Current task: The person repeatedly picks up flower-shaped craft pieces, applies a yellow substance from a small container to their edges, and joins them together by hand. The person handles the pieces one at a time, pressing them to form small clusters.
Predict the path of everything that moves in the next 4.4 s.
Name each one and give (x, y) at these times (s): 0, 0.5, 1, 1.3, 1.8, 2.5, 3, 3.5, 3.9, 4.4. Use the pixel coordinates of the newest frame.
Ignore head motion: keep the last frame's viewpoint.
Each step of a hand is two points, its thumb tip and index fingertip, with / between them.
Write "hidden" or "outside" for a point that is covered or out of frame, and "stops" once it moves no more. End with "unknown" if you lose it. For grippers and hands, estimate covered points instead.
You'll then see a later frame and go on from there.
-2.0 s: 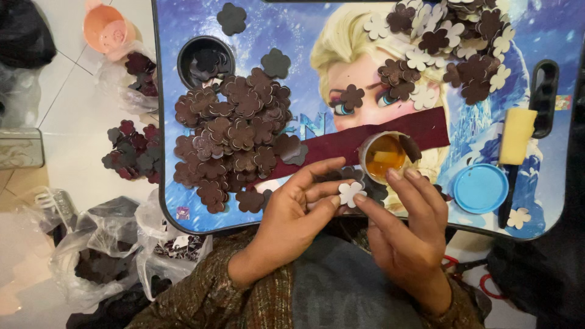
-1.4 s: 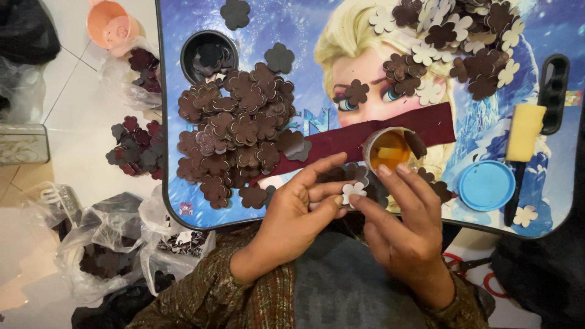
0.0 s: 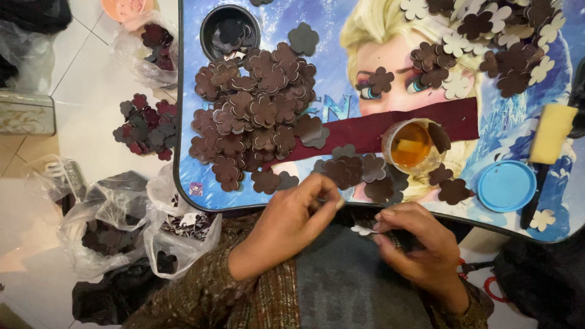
brown flower cutout with white back: (365, 229) (367, 221) (363, 221) (349, 215) (356, 207) (364, 212) (355, 209) (354, 206) (351, 201) (350, 200)
dark brown flower cutout: (335, 173) (335, 173) (338, 174) (340, 176) (328, 179) (350, 200) (354, 207) (353, 206) (351, 201) (350, 200)
left hand: (336, 207)/(329, 197) (304, 142)/(303, 129) (339, 180)/(337, 160) (338, 179)/(336, 169) (321, 174)/(320, 158) (328, 176)/(347, 160) (334, 180)/(352, 162) (345, 196)/(349, 156) (345, 200)/(342, 149) (344, 200)/(341, 152)
right hand: (376, 239)/(385, 211) (381, 230)/(388, 203) (376, 230)/(383, 203) (360, 221)/(368, 186) (368, 216)/(380, 178) (381, 209)/(389, 168) (371, 208)/(379, 166) (368, 206)/(378, 163) (377, 203)/(392, 158) (361, 208)/(373, 164)

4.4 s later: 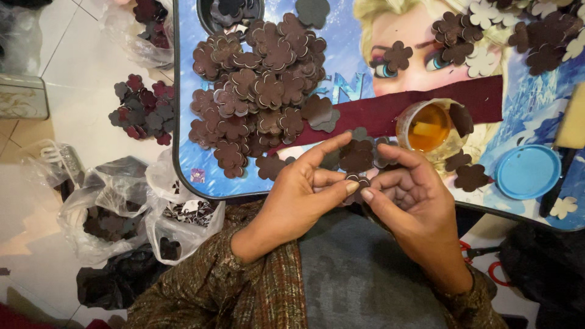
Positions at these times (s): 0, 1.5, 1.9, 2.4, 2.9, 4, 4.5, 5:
left hand: (351, 187)/(348, 136) (348, 186)/(340, 134) (348, 185)/(341, 136) (354, 186)/(349, 138) (351, 182)/(344, 141) (318, 91)/(307, 53) (362, 84)/(374, 50) (369, 86)/(371, 66)
right hand: (369, 194)/(382, 149) (376, 191)/(389, 149) (373, 192)/(388, 147) (367, 201)/(384, 149) (355, 202)/(385, 141) (386, 190)/(450, 120) (435, 153)/(457, 129) (395, 152)/(418, 128)

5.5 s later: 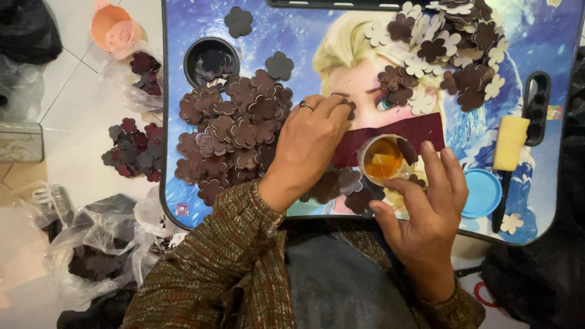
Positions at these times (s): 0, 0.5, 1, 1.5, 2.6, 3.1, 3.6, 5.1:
brown flower cutout with white back: (346, 106) (356, 115) (354, 186) (349, 193) (343, 215) (350, 228) (348, 226) (342, 227)
dark brown flower cutout: (324, 186) (324, 186) (324, 186) (324, 186) (324, 186) (324, 186) (329, 184) (343, 226)
left hand: (348, 126)/(347, 111) (348, 123)/(344, 116) (342, 180)/(345, 180) (343, 185)/(347, 188) (335, 202)/(342, 203) (316, 196)/(312, 185) (327, 199)/(327, 192) (329, 201)/(347, 185)
right hand: (370, 199)/(391, 182) (423, 252)/(408, 229) (378, 205)/(366, 191) (374, 208)/(359, 191) (362, 216)/(374, 203) (371, 233)/(390, 207) (367, 232)/(380, 203) (362, 230)/(370, 179)

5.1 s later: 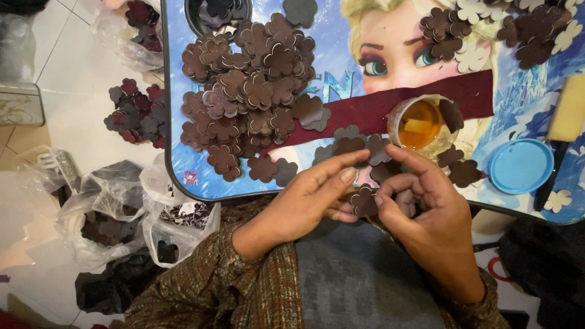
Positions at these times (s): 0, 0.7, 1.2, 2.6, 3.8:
brown flower cutout with white back: (365, 201) (363, 197) (360, 190) (373, 183) (371, 186)
dark brown flower cutout: (363, 199) (362, 196) (360, 190) (373, 183) (371, 186)
left hand: (347, 172)/(366, 155) (349, 173)/(363, 152) (356, 189)/(358, 146) (356, 194)/(342, 128) (361, 204)/(345, 129)
right hand: (380, 203)/(393, 149) (376, 198)/(391, 149) (396, 190)/(416, 141) (381, 189)/(413, 134) (381, 186)/(406, 136)

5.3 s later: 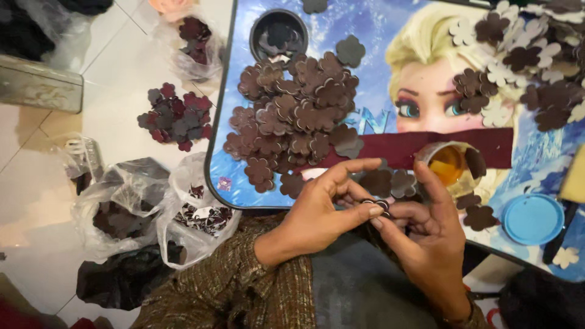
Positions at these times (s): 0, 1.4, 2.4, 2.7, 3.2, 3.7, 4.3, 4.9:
brown flower cutout with white back: hidden hidden (398, 113) (398, 113) (392, 115) (381, 152) (368, 197) (393, 198)
small bunch of brown flower cutouts: (474, 90) (460, 90) (381, 131) stops
left hand: (376, 212)/(379, 163) (361, 190)/(370, 169) (359, 154)/(366, 131) (391, 143)/(398, 118) (390, 132)/(392, 119) (375, 144)/(375, 116) (371, 173)/(368, 128) (377, 200)/(370, 135)
right hand: (380, 224)/(425, 166) (446, 109)/(462, 30) (465, 169)/(502, 111) (424, 192)/(452, 168) (397, 187)/(426, 163) (400, 213)/(431, 191) (452, 254)/(433, 226) (415, 228)/(403, 206)

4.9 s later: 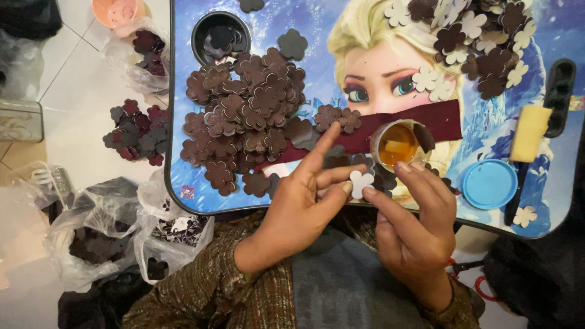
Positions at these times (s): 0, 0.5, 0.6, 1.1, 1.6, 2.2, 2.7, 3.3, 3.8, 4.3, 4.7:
brown flower cutout with white back: (361, 184) (360, 191) (361, 190) (360, 191) (355, 219) (359, 222) (356, 219) (376, 206) (354, 222) (358, 208) (355, 214)
dark brown flower cutout: (338, 168) (338, 168) (338, 168) (338, 168) (338, 168) (338, 168) (337, 172) (331, 174) (324, 172) (350, 202) (351, 211)
left hand: (347, 188)/(333, 125) (345, 192)/(332, 128) (346, 191)/(333, 127) (344, 191)/(330, 128) (341, 213)/(335, 151) (339, 173)/(341, 149) (334, 184)/(338, 173) (326, 174)/(333, 148) (321, 167)/(333, 148) (331, 181)/(345, 162) (336, 188)/(346, 163)
right hand: (388, 210)/(371, 190) (387, 204)/(368, 184) (385, 204)/(365, 184) (384, 209)/(363, 191) (368, 223)/(393, 192) (374, 224)/(388, 202) (372, 221)/(387, 197) (396, 208)/(415, 173) (372, 222)/(381, 183) (375, 210)/(386, 163) (368, 215)/(375, 161)

